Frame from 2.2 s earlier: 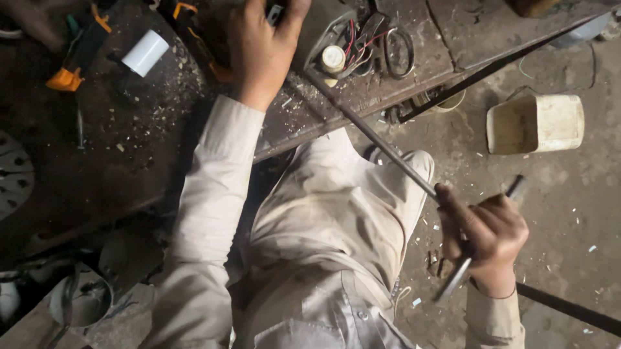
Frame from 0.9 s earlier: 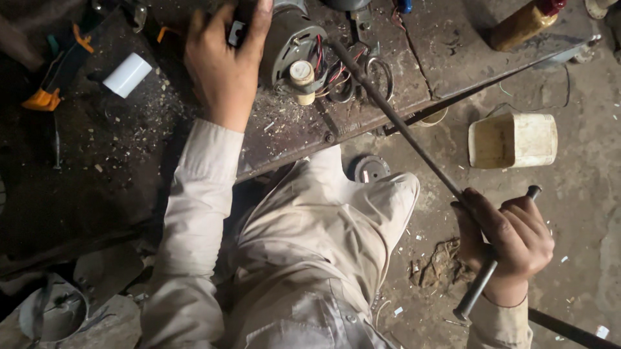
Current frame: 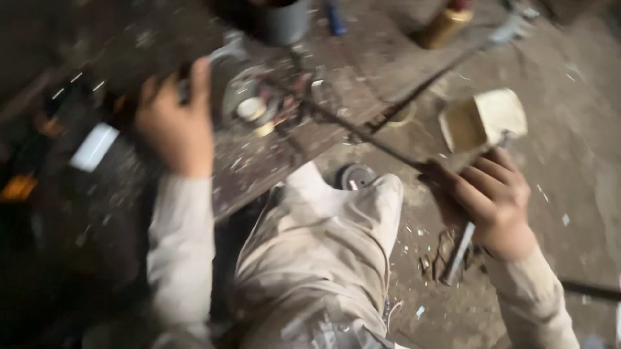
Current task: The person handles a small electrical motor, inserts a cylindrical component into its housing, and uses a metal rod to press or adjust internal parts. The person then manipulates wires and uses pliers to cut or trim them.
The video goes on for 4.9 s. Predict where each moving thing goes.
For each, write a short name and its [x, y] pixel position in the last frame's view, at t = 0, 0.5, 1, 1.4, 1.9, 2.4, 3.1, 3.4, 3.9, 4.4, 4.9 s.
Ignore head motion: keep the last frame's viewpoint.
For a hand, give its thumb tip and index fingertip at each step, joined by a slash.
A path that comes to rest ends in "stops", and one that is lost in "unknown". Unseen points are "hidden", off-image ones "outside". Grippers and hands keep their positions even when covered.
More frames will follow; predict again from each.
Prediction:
metal T-handle socket wrench: [383, 147] [386, 145] [366, 163] [377, 175] [404, 160] [399, 63] [363, 30] [359, 41] [354, 64] stops
grey electric motor with wires: [241, 92] [208, 95] [208, 96] [230, 94] [246, 94] [251, 91] [250, 92] [249, 93] [232, 89] [224, 87] [230, 87]
left hand: [204, 65]/[185, 67] [184, 91]/[170, 87] [130, 82]/[141, 78] [180, 64]/[183, 55] [191, 66]/[183, 47] [201, 49]/[200, 40] [204, 49]/[210, 47] [200, 50]/[204, 45] [187, 48]/[194, 46] [170, 35]/[135, 30] [262, 123]/[243, 92]
right hand: [433, 175]/[441, 175] [409, 181]/[415, 169] [394, 196]/[396, 188] [405, 204]/[407, 197] [441, 195]/[439, 191] [427, 95]/[413, 96] [378, 51]/[363, 63] [372, 67]/[368, 86] [214, 115]/[207, 44] [253, 106]/[251, 51] [294, 138]/[300, 122]

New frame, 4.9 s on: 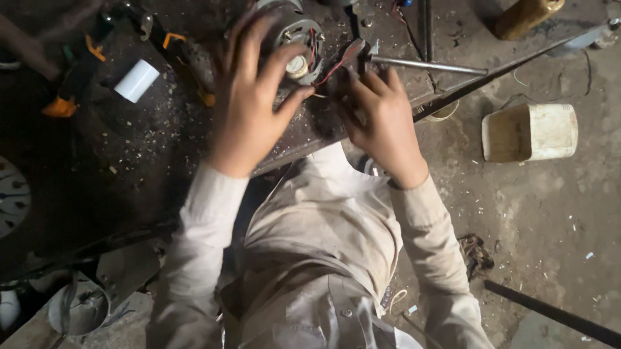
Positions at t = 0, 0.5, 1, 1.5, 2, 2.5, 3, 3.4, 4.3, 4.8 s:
left hand: [310, 88]/[298, 51] [321, 132]/[323, 108] [328, 136]/[329, 122] [337, 131]/[337, 104] [300, 133]/[303, 121] [327, 135]/[323, 121] [308, 115]/[304, 103] [330, 112]/[316, 89] [355, 156]/[353, 125] [323, 108]/[318, 87]
right hand: [336, 111]/[347, 95] [336, 134]/[341, 125] [353, 123]/[351, 126] [362, 63]/[368, 30] [326, 110]/[325, 88] [367, 135]/[364, 140] [392, 156]/[386, 164] [383, 172]/[383, 175] [335, 83]/[340, 66] [361, 138]/[360, 132]

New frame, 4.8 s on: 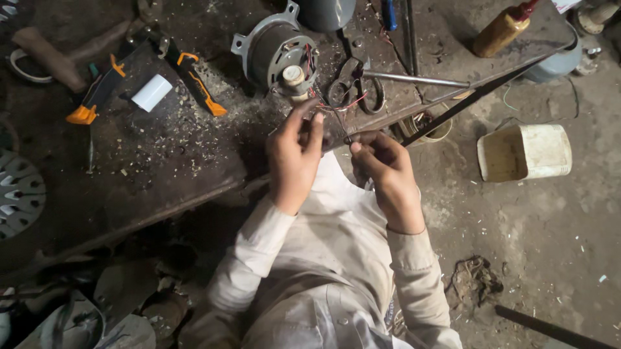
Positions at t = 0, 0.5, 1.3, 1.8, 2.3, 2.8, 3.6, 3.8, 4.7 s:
large steel scissors: [353, 69] [353, 69] [353, 69] [353, 69] [353, 69] [355, 71] [372, 109] [374, 125] [433, 169]
left hand: [320, 119]/[315, 100] [336, 124]/[308, 89] [325, 151]/[313, 124] [321, 142]/[316, 121] [337, 139]/[350, 124] [330, 171]/[352, 158] [315, 162]/[346, 147] [322, 164]/[350, 150] [383, 131]/[389, 115]
right hand: [356, 147]/[355, 143] [354, 155]/[355, 148] [315, 92]/[321, 83] [337, 90]/[339, 90] [362, 145]/[365, 146] [350, 96]/[377, 75] [369, 155]/[380, 149] [386, 143]/[387, 132] [391, 211]/[410, 177]

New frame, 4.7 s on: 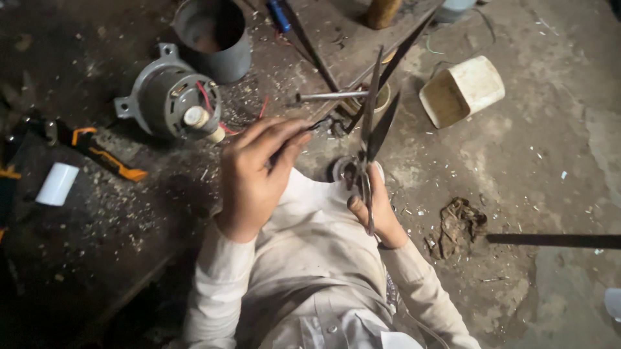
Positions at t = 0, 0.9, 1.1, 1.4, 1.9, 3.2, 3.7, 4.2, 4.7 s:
large steel scissors: [368, 150] [330, 176] [328, 175] [323, 164] [333, 159] [324, 154] [316, 128] [330, 58] [304, 49]
left hand: [302, 137]/[302, 121] [293, 151]/[301, 139] [287, 147]/[299, 133] [287, 151]/[292, 138] [296, 149]/[294, 136] [279, 150]/[280, 147] [285, 132]/[278, 131] [280, 157]/[277, 149] [288, 183]/[283, 175]
right hand: [348, 201]/[357, 160] [325, 214]/[333, 206] [317, 213]/[334, 180] [316, 202]/[330, 161] [329, 201]/[331, 179] [342, 192]/[352, 176] [316, 162]/[336, 141] [332, 75]/[335, 65] [307, 79]/[313, 52]

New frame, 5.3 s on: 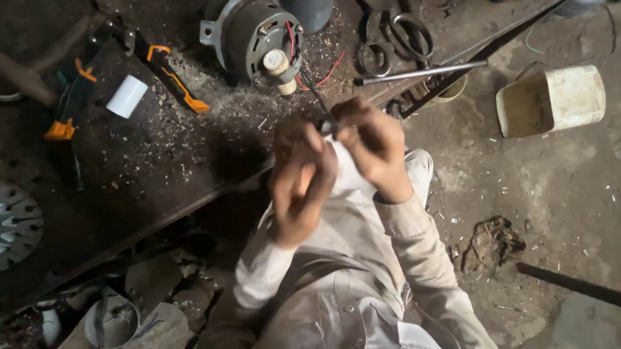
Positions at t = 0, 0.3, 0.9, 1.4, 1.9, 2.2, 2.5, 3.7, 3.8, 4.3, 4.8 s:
left hand: [340, 170]/[336, 163] [322, 119]/[320, 107] [300, 129]/[299, 120] [289, 138]/[282, 131] [289, 144]/[282, 133] [288, 142]/[287, 130] [292, 136]/[286, 130] [278, 118]/[277, 125] [276, 130]/[271, 117] [283, 124]/[283, 119] [270, 134]/[276, 116]
right hand: [341, 126]/[346, 119] [391, 87]/[394, 77] [329, 138]/[334, 123] [304, 135]/[308, 124] [302, 134]/[304, 110] [302, 128]/[303, 108] [302, 128]/[292, 118] [291, 120]/[292, 111] stops

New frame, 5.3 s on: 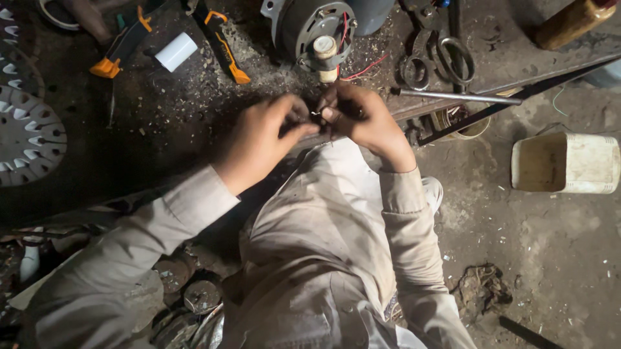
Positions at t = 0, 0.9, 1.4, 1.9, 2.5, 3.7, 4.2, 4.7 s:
left hand: [309, 127]/[301, 114] [298, 126]/[311, 107] [314, 114]/[307, 117] [310, 109]/[307, 122] [331, 118]/[339, 92] [348, 112]/[353, 101] [323, 127]/[328, 117] [316, 133]/[329, 120]
right hand: [323, 114]/[325, 108] [323, 113]/[325, 106] [325, 115]/[326, 107] [332, 125]/[338, 103] [375, 106]/[383, 96] [369, 112]/[376, 95] [342, 120]/[345, 112] [338, 118]/[353, 88]

